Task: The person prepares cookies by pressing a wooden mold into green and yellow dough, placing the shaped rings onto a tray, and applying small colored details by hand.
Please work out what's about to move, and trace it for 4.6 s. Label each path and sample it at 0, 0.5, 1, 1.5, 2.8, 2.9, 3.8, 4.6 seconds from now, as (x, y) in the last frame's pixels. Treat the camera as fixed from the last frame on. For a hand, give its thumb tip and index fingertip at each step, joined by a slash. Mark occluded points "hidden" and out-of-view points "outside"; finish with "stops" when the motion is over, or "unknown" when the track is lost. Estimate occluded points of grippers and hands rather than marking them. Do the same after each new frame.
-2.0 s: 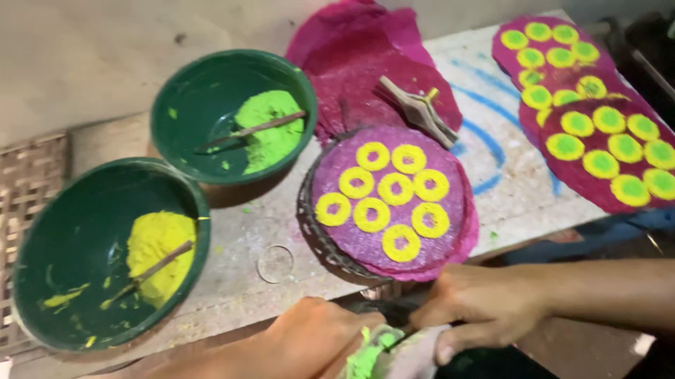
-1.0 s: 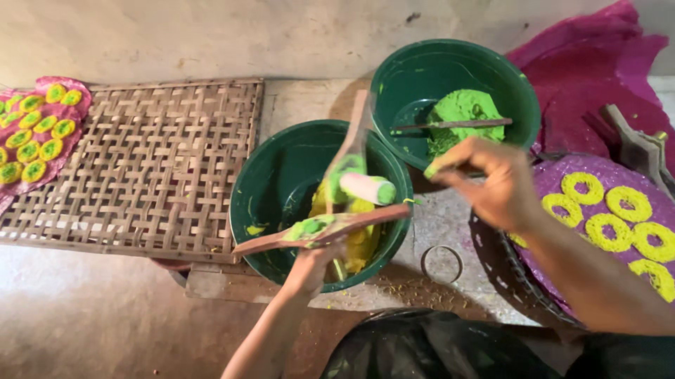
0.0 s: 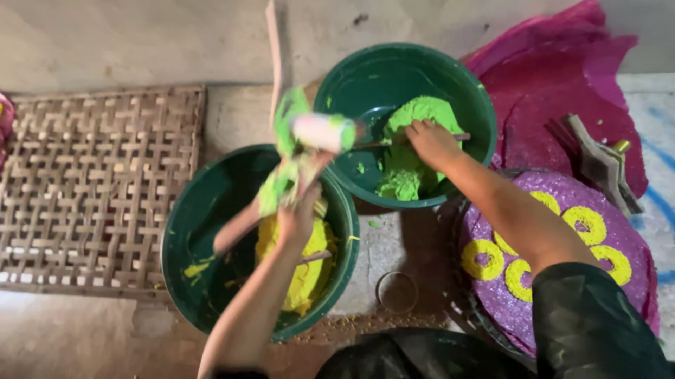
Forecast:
wooden dough press with white plunger: (287, 163) (319, 114) (322, 117) (322, 116) (326, 116) (329, 116) (330, 115) (343, 118)
green-stained wooden spatula: (406, 141) (406, 141) (406, 141) (406, 141) (406, 141) (406, 141) (427, 153) (463, 179)
left hand: (316, 188)/(310, 166) (338, 125)/(319, 106) (344, 123)/(325, 106) (343, 118)/(324, 102) (344, 118)/(326, 103) (346, 119)/(327, 105) (349, 120)/(329, 104) (361, 128)/(345, 107)
right hand: (418, 143)/(412, 133) (408, 132)/(410, 129) (357, 152)/(359, 153) (366, 158)/(372, 158) (372, 204)/(361, 192) (376, 203)/(362, 191) (458, 163)/(455, 164) (486, 180)/(465, 169)

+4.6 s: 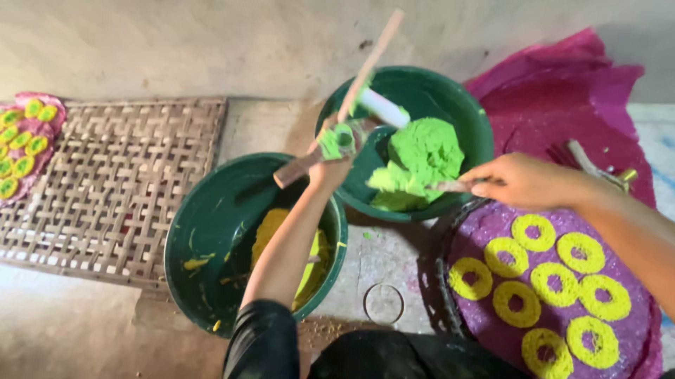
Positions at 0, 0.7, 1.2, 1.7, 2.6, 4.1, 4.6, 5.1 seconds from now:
wooden dough press with white plunger: (344, 128) (349, 134) (350, 125) (380, 143) (363, 116) (370, 155) (348, 136) (353, 117)
green-stained wooden spatula: (448, 186) (422, 155) (399, 152) (445, 155) (411, 170) (486, 148) (397, 141) (416, 169)
left hand: (359, 138)/(346, 119) (364, 155)/(349, 130) (372, 143)/(351, 118) (382, 161)/(373, 127) (375, 136)/(347, 100) (375, 167)/(363, 131) (363, 146)/(345, 118) (368, 143)/(345, 103)
right hand: (472, 192)/(455, 181) (457, 168)/(446, 155) (436, 180)/(422, 162) (421, 165)/(405, 150) (419, 183)/(413, 158) (450, 166)/(439, 159) (431, 166)/(417, 138) (413, 170)/(408, 153)

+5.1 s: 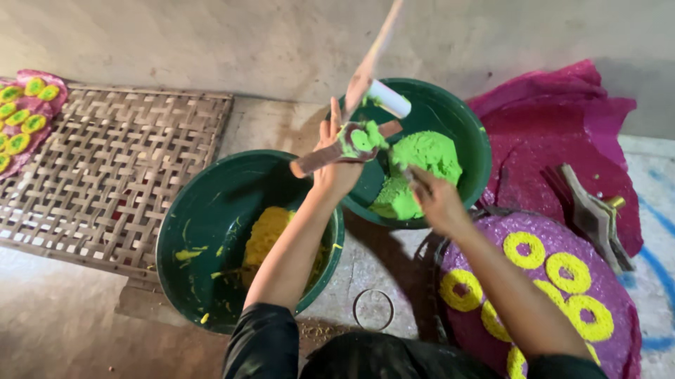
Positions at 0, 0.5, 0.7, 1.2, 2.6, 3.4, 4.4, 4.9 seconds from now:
wooden dough press with white plunger: (359, 124) (332, 117) (425, 190) (404, 324) (521, 280) (576, 308) (616, 357) (609, 359)
green-stained wooden spatula: (416, 181) (435, 175) (453, 166) stops
left hand: (370, 151)/(352, 110) (343, 154)/(338, 145) (394, 235)/(413, 218) (401, 320)/(404, 303) (466, 203)/(473, 207) (513, 218)/(528, 223) (563, 249)/(575, 260) (561, 251)/(573, 269)
right hand: (413, 182)/(410, 165) (430, 178)/(423, 160) (422, 176)/(421, 147) (429, 356)/(432, 351) (550, 313)/(538, 346) (621, 352)/(576, 344) outside outside

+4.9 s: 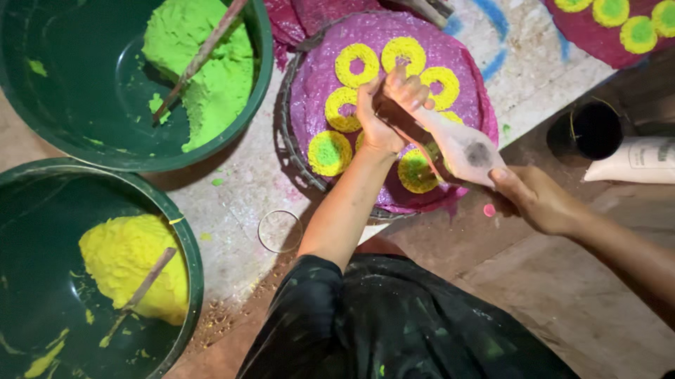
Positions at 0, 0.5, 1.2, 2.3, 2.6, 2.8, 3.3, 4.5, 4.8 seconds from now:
wooden dough press with white plunger: (462, 149) (501, 115) (472, 91) (426, 69) (457, 64) (451, 65) (422, 34) (357, 44) (347, 51)
left hand: (374, 76)/(394, 87) (400, 23)/(422, 37) (347, 13)/(394, 11) outside/(341, 5) (368, 1)/(384, 13) outside/(381, 13) outside (253, 2)/(278, 13) (244, 2)/(266, 13)
right hand: (496, 170)/(498, 203) (545, 132)/(530, 173) (508, 112)/(495, 143) (481, 81)/(479, 132) (498, 80)/(495, 97) (489, 83)/(484, 108) (463, 52)/(460, 89) (390, 50)/(397, 66) (380, 57)/(388, 70)

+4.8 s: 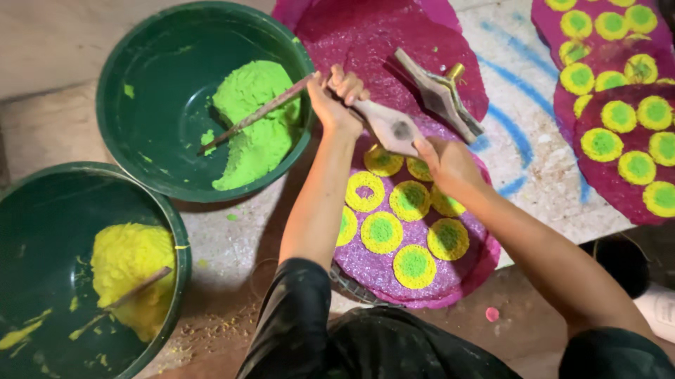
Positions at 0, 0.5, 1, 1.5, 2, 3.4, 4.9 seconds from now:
wooden dough press with white plunger: (390, 128) (385, 147) (388, 148) (404, 128) (375, 55) (371, 64) (371, 64)
pink mesh sheet with nine cookies: (406, 211) (406, 211) (406, 211) (406, 211) (406, 211) (387, 198) (424, 182)
left hand: (318, 69)/(333, 82) (308, 98)/(321, 109) (317, 93)/(330, 105) (336, 136)/(349, 137) (279, 275)/(277, 260) (314, 167)/(326, 151) (329, 200)/(332, 175)
right hand: (417, 141)/(421, 152) (414, 156)/(421, 169) (421, 155)/(429, 165) (441, 147)/(432, 157) (393, 67)/(414, 58) (470, 214)/(476, 215) (474, 149)/(474, 143)

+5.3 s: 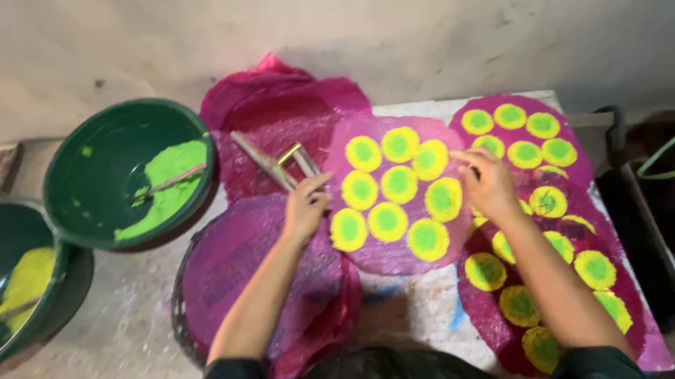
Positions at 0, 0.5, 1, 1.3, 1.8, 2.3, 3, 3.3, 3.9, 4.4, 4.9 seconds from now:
wooden dough press with white plunger: (270, 166) (270, 166) (270, 166) (270, 166) (275, 139) (240, 111) outside outside (20, 276) (39, 143) (52, 152)
green-stained wooden spatula: (169, 183) (169, 183) (169, 183) (169, 183) (169, 183) (169, 183) (169, 183) (169, 183) (169, 183) (182, 155) (205, 171)
pink mesh sheet with nine cookies: (397, 192) (424, 167) (419, 146) stops
thin ring mold: (151, 296) (151, 296) (151, 296) (151, 296) (151, 296) (214, 266) (198, 271) stops
left hand: (326, 200)/(330, 178) (363, 169)/(368, 159) (187, 316)/(158, 313) (230, 309)/(193, 306) (156, 325)/(145, 312) (186, 294)/(186, 285) outside outside (37, 305)/(70, 302) (68, 165)/(68, 150) (87, 162)/(81, 145)
right hand: (462, 169)/(455, 153) (469, 152)/(471, 138) (370, 255)/(365, 240) (357, 214)/(361, 194) (291, 155)/(301, 139) (260, 126)/(269, 105) outside/(161, 367) outside (84, 230)/(73, 224) (195, 158)/(193, 146) (194, 175)/(202, 173)

